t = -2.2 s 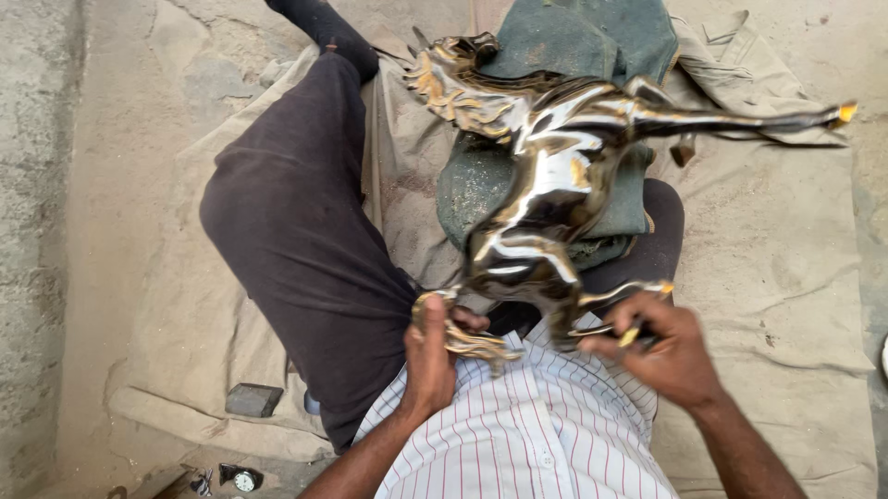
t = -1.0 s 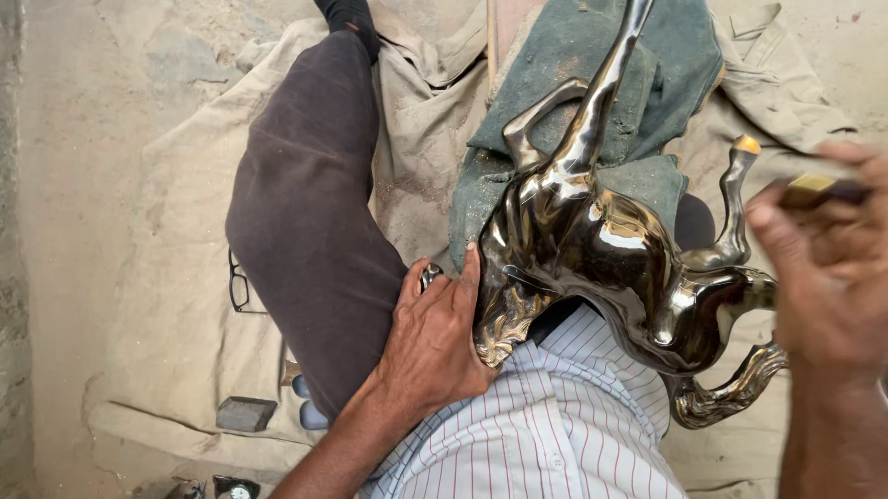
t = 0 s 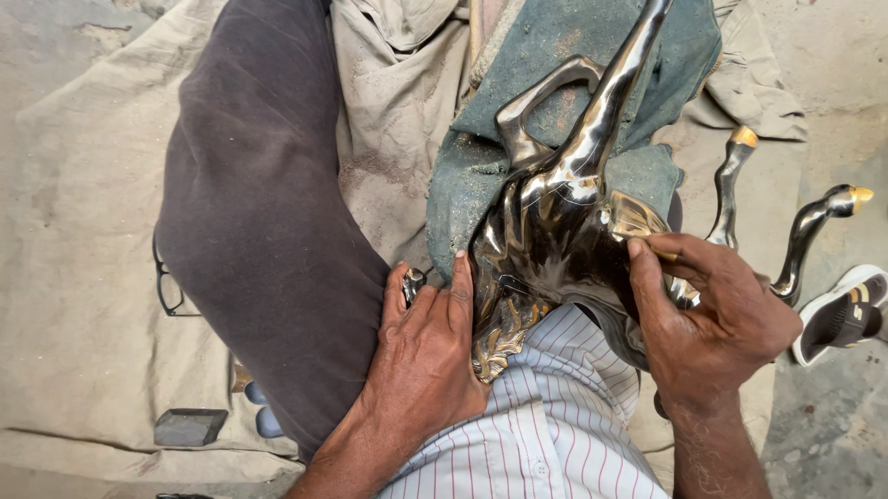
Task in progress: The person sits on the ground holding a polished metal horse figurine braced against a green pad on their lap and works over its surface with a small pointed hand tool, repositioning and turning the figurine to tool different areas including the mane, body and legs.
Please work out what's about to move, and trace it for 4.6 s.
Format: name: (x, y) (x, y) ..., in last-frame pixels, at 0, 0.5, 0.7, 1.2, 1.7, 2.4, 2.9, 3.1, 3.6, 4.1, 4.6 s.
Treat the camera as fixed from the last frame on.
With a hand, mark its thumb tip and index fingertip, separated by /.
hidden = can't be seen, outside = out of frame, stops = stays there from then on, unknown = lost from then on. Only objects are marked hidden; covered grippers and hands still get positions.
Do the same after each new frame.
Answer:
pointed engraving tool with dark handle: (663, 248) (667, 239) (667, 239) (651, 257) (647, 275) (642, 208) (643, 210) (646, 223) (648, 239) (662, 248) (609, 256)
left hand: (467, 369)/(451, 257) (462, 369)/(452, 256) (466, 371)/(456, 254) (463, 371)/(452, 257) (458, 367)/(452, 257) (453, 365)/(451, 259) (454, 366)/(452, 257) (460, 372)/(453, 258) (459, 370)/(452, 258) (452, 363)/(453, 258) (504, 388)/(480, 281)
right hand: (639, 237)/(662, 227) (640, 229)/(659, 221) (639, 228)/(657, 220) (631, 250)/(644, 242) (625, 272)/(639, 266) (617, 214)/(631, 200) (616, 213)/(625, 202) (610, 228)/(620, 221) (611, 250)/(618, 239) (651, 239)/(663, 226) (597, 240)/(610, 247)

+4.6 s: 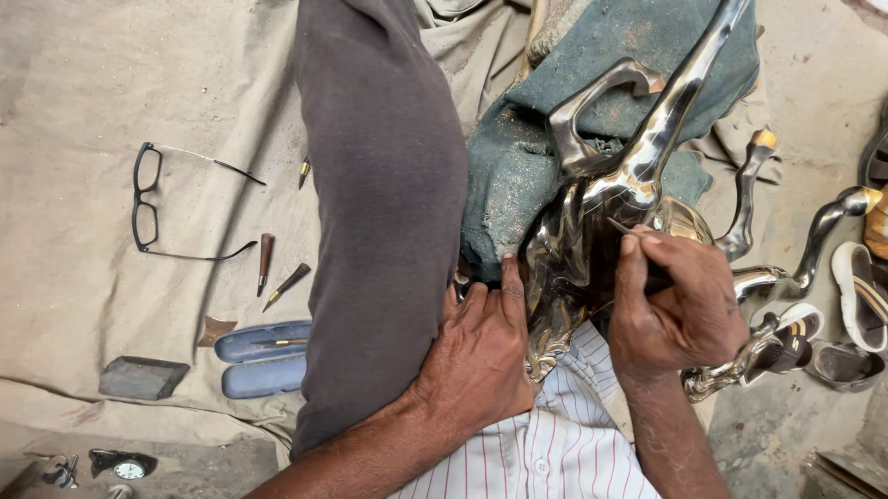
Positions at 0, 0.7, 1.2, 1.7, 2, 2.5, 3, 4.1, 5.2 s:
pointed engraving tool with dark handle: (649, 247) (657, 232) (649, 238) (650, 255) (646, 268) (672, 252) (676, 246) (633, 285) (675, 296)
right hand: (637, 230)/(655, 237) (642, 219)/(657, 218) (631, 221)/(645, 229) (628, 242)/(641, 253) (625, 255)/(640, 261) (668, 257)/(684, 255) (667, 240)/(683, 241) (627, 274)/(637, 278) (662, 287)/(677, 293)

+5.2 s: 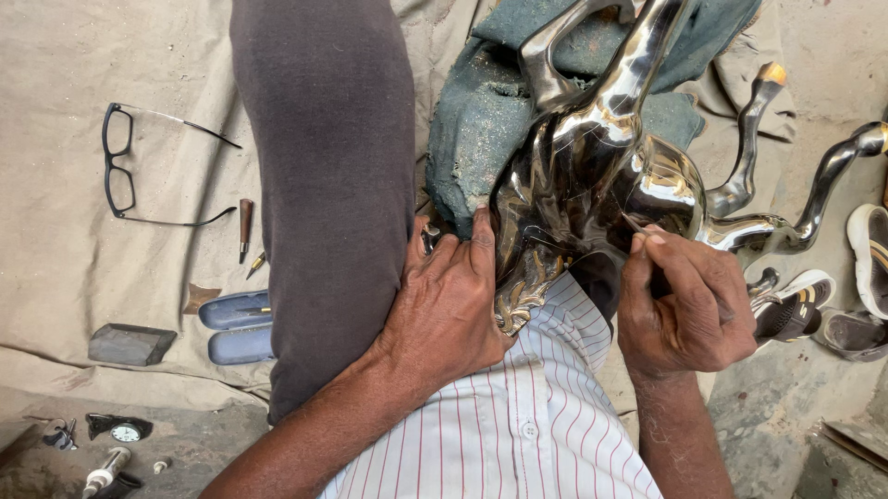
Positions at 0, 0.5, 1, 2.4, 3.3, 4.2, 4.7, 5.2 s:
pointed engraving tool with dark handle: (655, 245) (643, 257) (635, 274) (629, 218) (638, 236) (657, 177) (647, 164) (649, 164)
right hand: (642, 237)/(656, 241) (627, 247)/(637, 252) (606, 254)/(616, 259) (598, 205)/(614, 208) (603, 228)/(610, 223) (644, 174)/(662, 172) (630, 153)/(643, 156) (633, 150)/(643, 156)

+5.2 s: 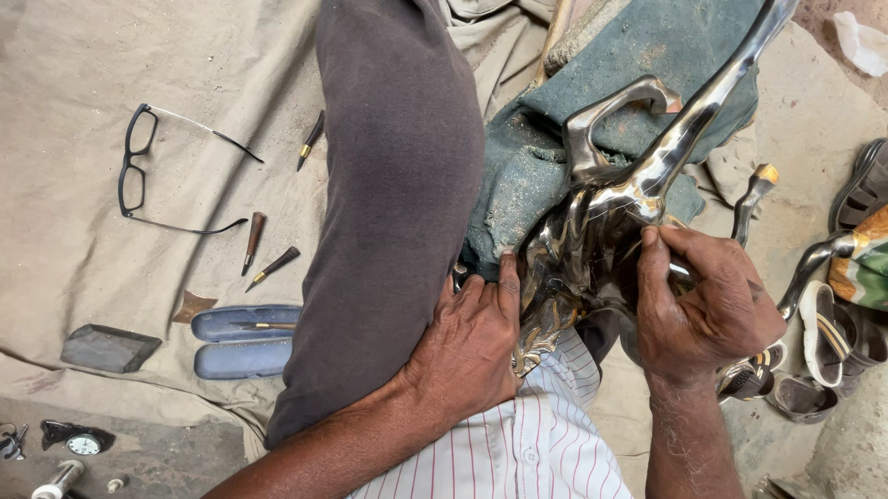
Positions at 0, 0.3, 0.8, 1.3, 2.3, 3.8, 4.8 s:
pointed engraving tool with dark handle: (669, 241) (663, 245) (667, 256) (659, 278) (670, 251) (704, 253) (710, 253)
left hand: (509, 373)/(504, 263) (504, 369)/(502, 262) (507, 372)/(505, 263) (511, 373)/(504, 261) (492, 362)/(497, 262) (496, 357)/(492, 252) (490, 362)/(489, 253)
right hand: (655, 227)/(665, 234) (648, 235)/(662, 236) (639, 241)/(655, 243) (635, 256)/(649, 264) (661, 248)/(676, 251) (682, 245)/(703, 238) (680, 242)/(700, 240)

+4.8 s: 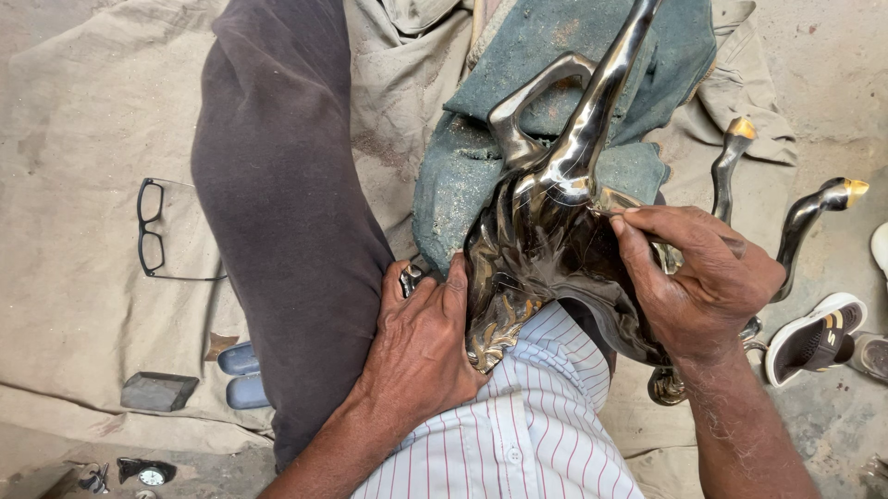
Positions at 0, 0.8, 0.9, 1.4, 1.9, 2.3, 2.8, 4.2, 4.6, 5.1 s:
pointed engraving tool with dark handle: (652, 225) (650, 245) (648, 249) (650, 212) (644, 209) (642, 212) (641, 223) (609, 259) (607, 257) (596, 264)
left hand: (473, 365)/(451, 259) (483, 363)/(454, 257) (486, 365)/(454, 258) (486, 357)/(452, 256) (483, 358)/(452, 256) (482, 360)/(453, 257) (491, 360)/(452, 259) (512, 398)/(470, 274) stops
right hand: (622, 218)/(637, 213) (619, 234)/(630, 232) (617, 239)/(627, 234) (624, 213)/(634, 208) (610, 208)/(623, 200) (611, 208)/(622, 203) (606, 221)/(618, 220) (602, 255)/(616, 254) (600, 254)/(616, 251) (586, 254)/(599, 258)

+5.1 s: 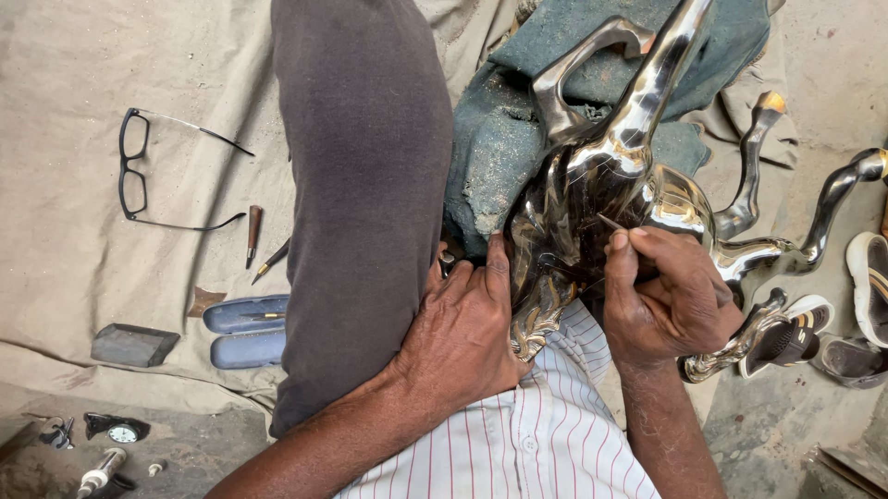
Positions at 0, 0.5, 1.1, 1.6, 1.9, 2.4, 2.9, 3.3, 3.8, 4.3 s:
pointed engraving tool with dark handle: (635, 241) (674, 267) (666, 265) (664, 265) (658, 269) (650, 278) (671, 269) (673, 228) (662, 223) (664, 229)
left hand: (520, 370)/(490, 242) (518, 370)/(487, 242) (517, 365)/(487, 241) (519, 364)/(489, 240) (517, 363)/(489, 239) (517, 361)/(489, 238) (499, 340)/(490, 227) (488, 333)/(488, 213) stops
right hand: (625, 230)/(641, 235) (670, 254)/(682, 259) (656, 257)/(671, 259) (655, 256)/(670, 260) (647, 265)/(665, 265) (638, 265)/(650, 273) (666, 270)/(677, 265) (637, 216)/(657, 214) (627, 212)/(638, 213) (623, 222)/(632, 222)

